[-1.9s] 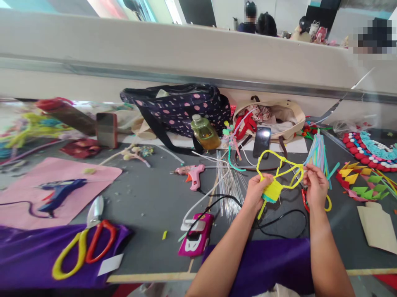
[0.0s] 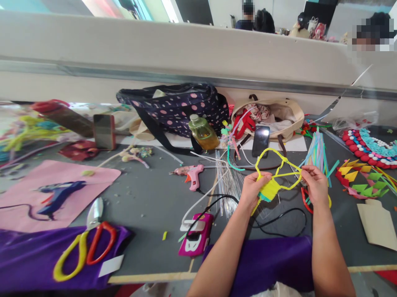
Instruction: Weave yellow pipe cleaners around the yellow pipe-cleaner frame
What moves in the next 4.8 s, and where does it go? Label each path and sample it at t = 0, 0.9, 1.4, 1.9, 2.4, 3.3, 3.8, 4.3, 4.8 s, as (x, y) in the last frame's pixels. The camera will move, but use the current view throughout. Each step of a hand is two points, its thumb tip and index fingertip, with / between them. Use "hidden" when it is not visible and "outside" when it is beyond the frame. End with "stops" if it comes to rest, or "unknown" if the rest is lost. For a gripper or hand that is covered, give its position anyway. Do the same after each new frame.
yellow pipe-cleaner frame with woven yellow and teal panel: (275, 178) (276, 180) (278, 180) (275, 178) (275, 176) (276, 178) (282, 185) (278, 183) (281, 185)
left hand: (272, 177)/(270, 176) (273, 180)/(271, 179) (276, 181)/(274, 180) (273, 178)/(271, 177) (272, 178)/(272, 177) (274, 178)/(273, 177) (282, 185)/(282, 183) (278, 181)/(277, 181) (283, 187)/(281, 185)
right hand: (302, 171)/(303, 168) (304, 174)/(303, 179) (307, 173)/(304, 177) (305, 169)/(303, 172) (300, 170)/(299, 170) (298, 170)/(297, 171) (296, 169)/(295, 171) (290, 173)/(289, 173) (295, 171)/(292, 171)

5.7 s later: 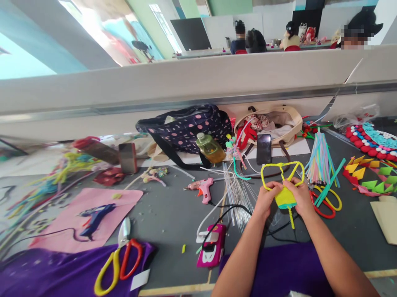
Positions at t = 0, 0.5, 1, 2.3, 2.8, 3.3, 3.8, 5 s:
yellow pipe-cleaner frame with woven yellow and teal panel: (284, 185) (291, 180) (281, 181) (279, 183) (277, 184) (275, 184) (275, 184) (284, 193)
left hand: (283, 186)/(282, 188) (284, 190)/(283, 183) (279, 182)/(280, 182) (280, 187)/(279, 187) (278, 186)/(277, 186) (274, 186)/(273, 187) (275, 189)/(274, 190) (286, 193)/(279, 197)
right hand: (285, 182)/(286, 184) (292, 177)/(295, 181) (285, 175)/(286, 181) (282, 181)/(283, 183) (279, 184)/(278, 182) (282, 182)/(279, 184) (277, 188)/(276, 189) (297, 175)/(294, 174)

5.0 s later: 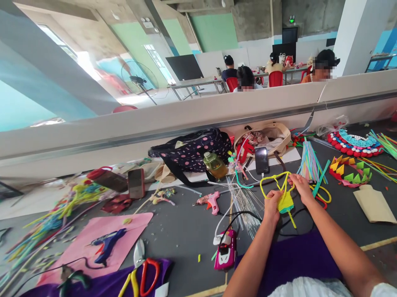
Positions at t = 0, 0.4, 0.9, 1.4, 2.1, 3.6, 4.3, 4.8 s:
left hand: (283, 192)/(279, 197) (284, 193)/(280, 196) (273, 188)/(275, 188) (269, 185)/(277, 187) (284, 197)/(281, 189) (280, 191)/(280, 188) stops
right hand: (290, 176)/(289, 177) (288, 174)/(289, 178) (290, 175)/(288, 171) (292, 174)/(287, 173) (292, 173)/(290, 172) (296, 169)/(298, 172) stops

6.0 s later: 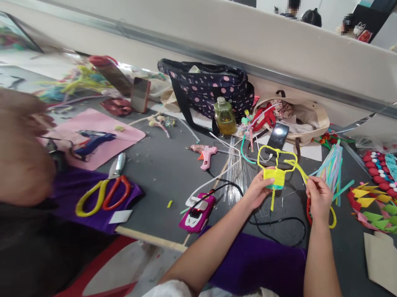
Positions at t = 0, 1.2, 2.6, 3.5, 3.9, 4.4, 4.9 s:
yellow pipe-cleaner frame with woven yellow and teal panel: (275, 169) (276, 178) (266, 173) (276, 176) (268, 173) (271, 175) (280, 179)
left hand: (275, 180)/(275, 169) (274, 176)/(273, 177) (263, 172)/(262, 173) (272, 177)/(272, 175) (265, 172)/(264, 173) (268, 173)/(266, 174) (276, 183)/(276, 174)
right hand: (310, 181)/(309, 179) (305, 179)/(307, 177) (301, 180)/(303, 178) (305, 181)/(306, 180) (301, 184)/(298, 185) (298, 188)/(295, 182) (294, 186)/(289, 183)

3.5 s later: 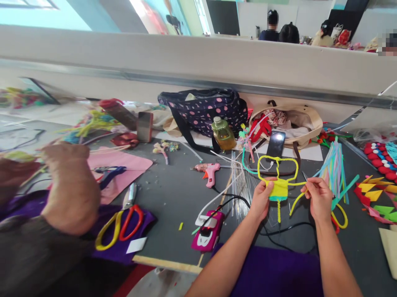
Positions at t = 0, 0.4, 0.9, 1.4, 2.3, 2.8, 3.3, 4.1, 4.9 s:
yellow pipe-cleaner frame with woven yellow and teal panel: (279, 181) (271, 180) (273, 182) (283, 184) (284, 183) stops
left hand: (274, 183)/(275, 181) (267, 179)/(266, 180) (270, 180)/(269, 181) (279, 189)/(278, 180) (277, 187)/(279, 181) (278, 188)/(279, 181) (278, 186)/(280, 180) (280, 187)/(280, 179) (275, 185)/(272, 188)
right hand: (307, 183)/(308, 181) (304, 186)/(302, 187) (301, 190)/(298, 185) (297, 189)/(293, 187) stops

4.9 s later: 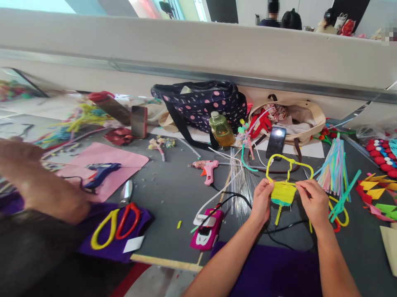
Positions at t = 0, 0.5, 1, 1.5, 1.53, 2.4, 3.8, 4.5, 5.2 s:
left hand: (276, 183)/(272, 186) (276, 184)/(272, 186) (275, 184)/(272, 187) (271, 181)/(269, 184) (271, 181)/(268, 184) (273, 185)/(270, 187) (275, 183)/(277, 184) (278, 184)/(283, 186) (275, 184)/(275, 195)
right hand: (299, 187)/(296, 184) (294, 189)/(288, 184) (294, 192)/(282, 186) (300, 190)/(289, 184) (300, 189)/(289, 184) (298, 180)/(293, 181) (295, 184)/(293, 184) stops

